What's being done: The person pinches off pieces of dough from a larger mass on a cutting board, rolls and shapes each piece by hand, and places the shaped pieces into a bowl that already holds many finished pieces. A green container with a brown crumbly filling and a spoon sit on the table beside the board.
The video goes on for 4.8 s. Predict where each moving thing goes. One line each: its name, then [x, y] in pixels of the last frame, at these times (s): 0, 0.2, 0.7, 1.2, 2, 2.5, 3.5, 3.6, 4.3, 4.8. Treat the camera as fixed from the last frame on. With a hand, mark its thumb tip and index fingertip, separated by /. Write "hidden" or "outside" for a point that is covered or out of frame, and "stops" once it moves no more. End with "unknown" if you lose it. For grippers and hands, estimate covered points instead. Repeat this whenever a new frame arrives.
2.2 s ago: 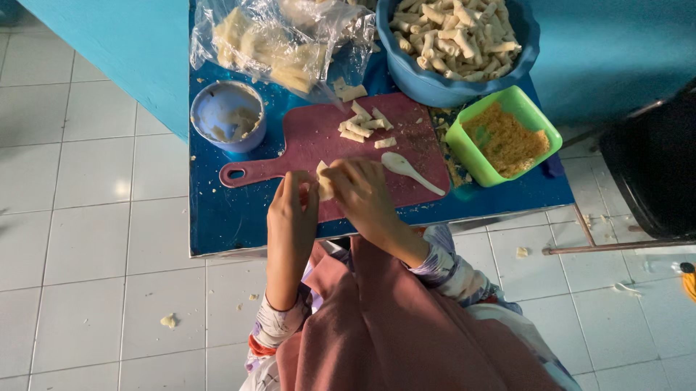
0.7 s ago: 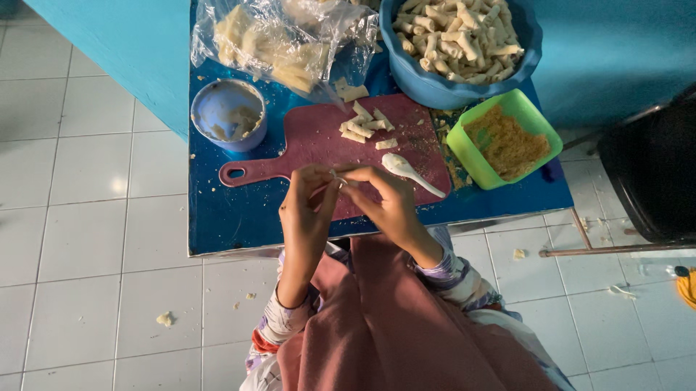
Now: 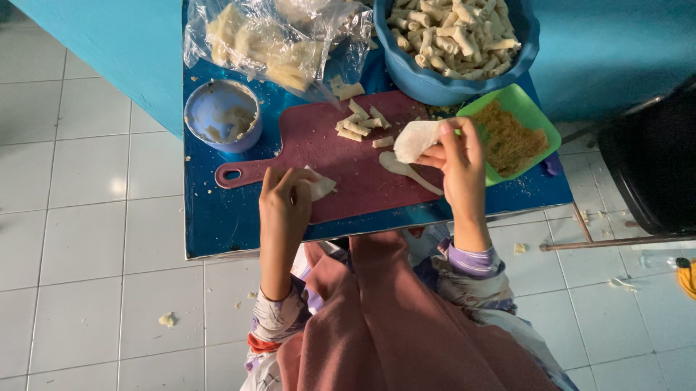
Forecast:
white plastic spoon: [405, 169] [405, 169] [401, 166] [391, 176] [367, 176] [377, 181] [395, 144] [402, 148] [404, 161] [404, 161]
thin pale dough wrapper: [415, 140] [400, 156] [362, 195] [369, 185] stops
thin pale dough wrapper: [319, 185] [313, 184] [303, 180] stops
left hand: [301, 182]/[312, 179] [300, 181]/[303, 181] [350, 200]/[338, 191] [352, 201]/[355, 181] [354, 220]/[358, 188] [356, 216]/[358, 189] [361, 211]/[361, 188] [360, 214]/[360, 187] [340, 206]/[333, 192] [346, 204]/[336, 196]
right hand: [444, 126]/[437, 128] [389, 166]/[393, 161] [403, 173]/[407, 153] [401, 181]/[394, 170] [391, 188]/[370, 173] [406, 182]/[379, 176] [413, 167]/[395, 152] [418, 170]/[404, 157] [489, 139]/[497, 130] [494, 154]/[501, 162]

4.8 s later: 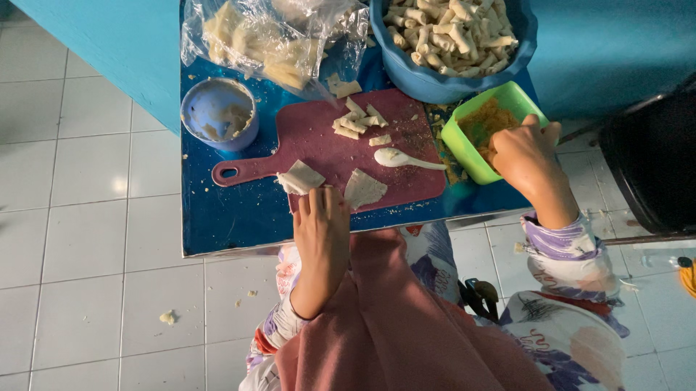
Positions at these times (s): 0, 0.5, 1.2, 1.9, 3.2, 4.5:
left hand: [344, 203]/[334, 194] [346, 199]/[337, 186] [360, 208]/[337, 184] [356, 197]/[347, 189] [358, 213]/[350, 197] [351, 198]/[350, 184]
right hand: [493, 152]/[501, 161] [494, 131]/[497, 142] [359, 203]/[352, 190] [381, 193]/[385, 181] [373, 207]/[362, 196] [361, 198]/[353, 175]

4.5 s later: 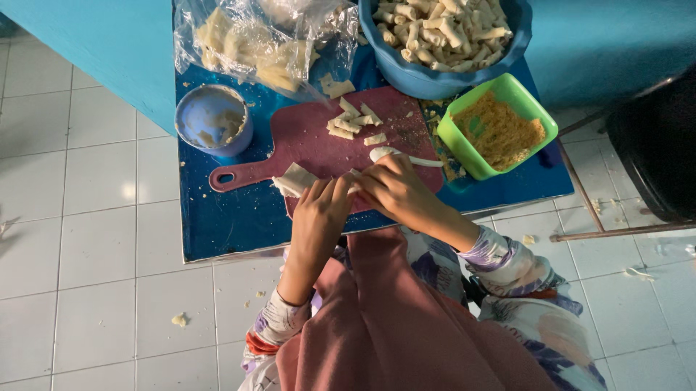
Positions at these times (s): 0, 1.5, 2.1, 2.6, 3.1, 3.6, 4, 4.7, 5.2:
white plastic spoon: [399, 157] [399, 157] [388, 157] [369, 161] [351, 169] [375, 157] [383, 153] stops
thin pale dough wrapper: [355, 179] [344, 167] [402, 119] stops
thin pale dough wrapper: [294, 180] [302, 180] [360, 185] stops
left hand: [351, 198]/[349, 184] [291, 178]/[273, 163] [353, 185]/[349, 181] [345, 185]/[332, 178] [337, 188]/[332, 184] [343, 187]/[340, 187] [339, 194]/[335, 185] stops
right hand: [360, 197]/[352, 175] [367, 174]/[351, 152] [400, 151]/[402, 137] [391, 176]/[383, 164] [366, 188]/[349, 170] [397, 169]/[389, 158] [443, 148]/[438, 139] [500, 150]/[499, 152] [471, 124]/[476, 131]

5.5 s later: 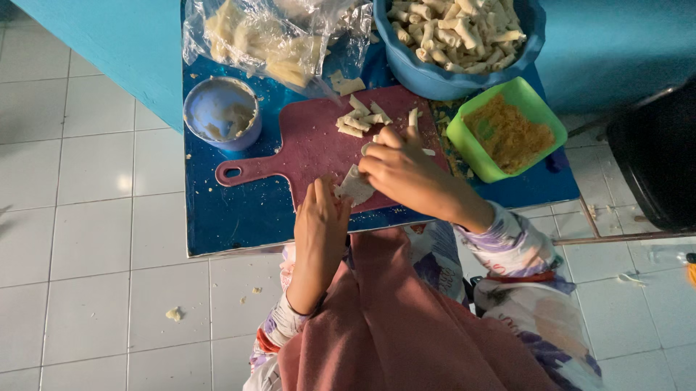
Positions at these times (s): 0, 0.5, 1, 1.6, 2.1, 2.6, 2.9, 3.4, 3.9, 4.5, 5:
thin pale dough wrapper: [355, 188] [351, 184] [358, 183] [357, 180] [356, 178] [354, 177] [354, 175] [354, 172] [352, 171] [352, 170] [341, 163]
left hand: [347, 198]/[333, 181] [345, 195]/[333, 180] [349, 191]/[342, 178] [354, 194]/[350, 175] [354, 194]/[349, 182] [353, 194]/[345, 193] [353, 188]/[342, 183] [349, 183]/[346, 179] [345, 190]/[348, 177] [342, 185]/[343, 158] [326, 176]/[324, 145]
right hand: [364, 179]/[373, 175] [358, 196]/[351, 186] [374, 185]/[377, 176] [365, 187]/[369, 172] [373, 198]/[362, 182] [367, 204]/[363, 187] [364, 188]/[360, 177] [364, 192]/[357, 173] [369, 190]/[363, 175] [369, 200]/[357, 174] [355, 170]/[342, 150]

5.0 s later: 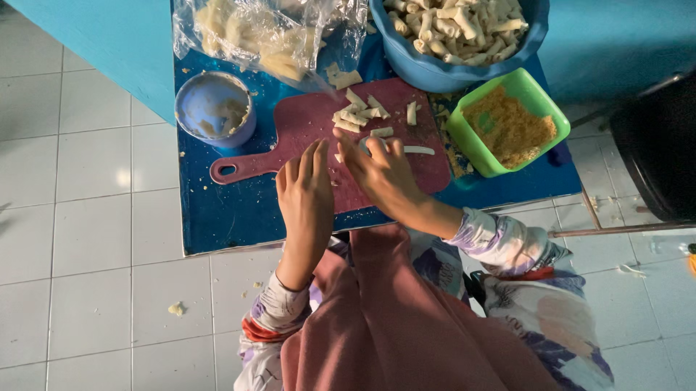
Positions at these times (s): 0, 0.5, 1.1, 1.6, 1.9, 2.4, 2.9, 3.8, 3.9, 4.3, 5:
bunch of small dough rolls: [359, 112] [367, 108] [368, 107] [364, 102] [364, 108] [365, 108] outside hidden hidden hidden hidden
stack of dough wrappers: hidden hidden hidden hidden hidden hidden hidden [291, 68] [291, 68] [307, 59] [345, 127]
left hand: [324, 172]/[321, 140] [339, 115]/[343, 92] [361, 129]/[353, 48] [374, 121]/[375, 74] [378, 119]/[366, 78] [356, 126]/[352, 91] outside [359, 130]/[352, 129] [360, 128]/[352, 128] [362, 118]/[356, 117] [334, 128]/[338, 120]
right hand: [353, 165]/[340, 144] [403, 104]/[409, 95] [378, 128]/[370, 81] [369, 121]/[359, 80] [359, 119]/[356, 90] [369, 122]/[354, 89] outside [276, 75]/[257, 38] [278, 82]/[266, 44] [311, 81]/[294, 41] [361, 118]/[372, 112]

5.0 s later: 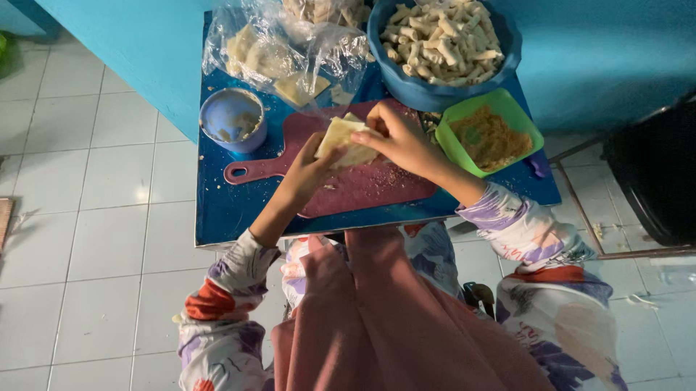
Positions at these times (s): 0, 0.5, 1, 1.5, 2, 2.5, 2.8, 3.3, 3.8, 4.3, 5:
white plastic spoon: [386, 161] [380, 159] [403, 141] [409, 129] [411, 136] [402, 152] stops
stack of dough wrappers: [346, 141] [302, 172] [305, 172] [304, 172] [306, 172] [292, 174] stops
thin pale dough wrapper: hidden hidden hidden hidden hidden [319, 157] [374, 189] [377, 188] [373, 190] [356, 167] [366, 183]
left hand: [337, 144]/[342, 138] [292, 171]/[282, 153] [290, 167]/[283, 147] [287, 162]/[280, 158] [296, 159]/[292, 149] [317, 162]/[313, 150] [372, 199]/[366, 182] [366, 193]/[368, 182] [360, 189]/[361, 182] [353, 182]/[358, 167] [371, 214]/[367, 186]
right hand: [362, 135]/[373, 130] [390, 164]/[390, 150] [418, 144]/[414, 135] [425, 140]/[421, 134] [428, 151]/[423, 144] [407, 167]/[408, 161] [382, 205]/[379, 188] [381, 199]/[384, 194] [381, 191]/[385, 187] [371, 176]/[366, 164] [406, 169]/[408, 151]

